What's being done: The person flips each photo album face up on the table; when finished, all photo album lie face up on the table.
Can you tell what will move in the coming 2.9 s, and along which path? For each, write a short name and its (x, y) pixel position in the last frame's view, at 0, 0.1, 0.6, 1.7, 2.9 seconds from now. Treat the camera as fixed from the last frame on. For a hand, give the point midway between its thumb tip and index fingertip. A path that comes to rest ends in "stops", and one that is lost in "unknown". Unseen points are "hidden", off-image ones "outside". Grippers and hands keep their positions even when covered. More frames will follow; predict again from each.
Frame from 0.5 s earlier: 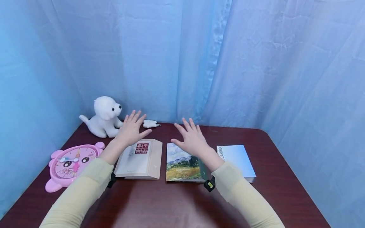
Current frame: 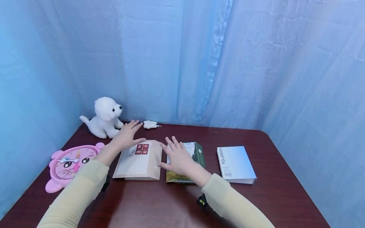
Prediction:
left hand: (147, 130) (147, 132) (150, 140) (154, 140) (153, 131)
right hand: (162, 152) (161, 155) (158, 165) (158, 166) (158, 155)

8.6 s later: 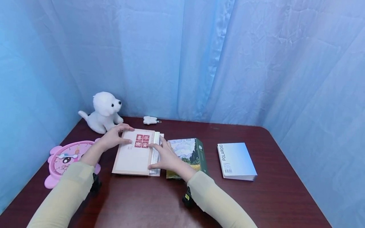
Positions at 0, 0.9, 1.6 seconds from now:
left hand: (137, 135) (135, 141) (147, 131)
right hand: (151, 155) (149, 164) (161, 157)

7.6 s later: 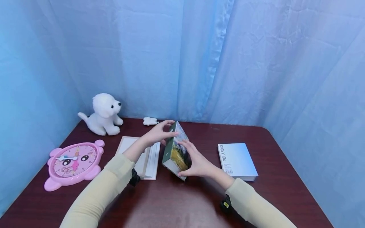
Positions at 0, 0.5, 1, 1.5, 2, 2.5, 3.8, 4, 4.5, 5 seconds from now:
green photo album with landscape painting cover: (177, 151) (183, 155) (189, 159) (186, 160) stops
left hand: (179, 127) (179, 133) (180, 141) (177, 143) (175, 141) (190, 140) (230, 159) (229, 160) (228, 159) (227, 156)
right hand: (181, 157) (186, 163) (191, 167) (190, 167) (194, 164) (212, 156) (250, 163) (250, 164) (249, 162) (248, 157)

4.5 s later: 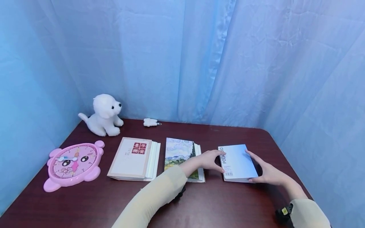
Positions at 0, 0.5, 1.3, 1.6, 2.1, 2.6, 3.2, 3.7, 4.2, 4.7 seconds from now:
blue and white Polaroid photo album: (238, 163) (236, 159) (233, 157) (229, 156) (226, 156) (222, 157) (225, 160) (227, 162) stops
left hand: (228, 161) (227, 158) (227, 152) (226, 144) (224, 143) (219, 145) (217, 151) (214, 157) (213, 160) (214, 163)
right hand: (249, 164) (248, 158) (242, 155) (239, 154) (235, 153) (229, 154) (228, 159) (230, 164) (230, 166) (230, 167)

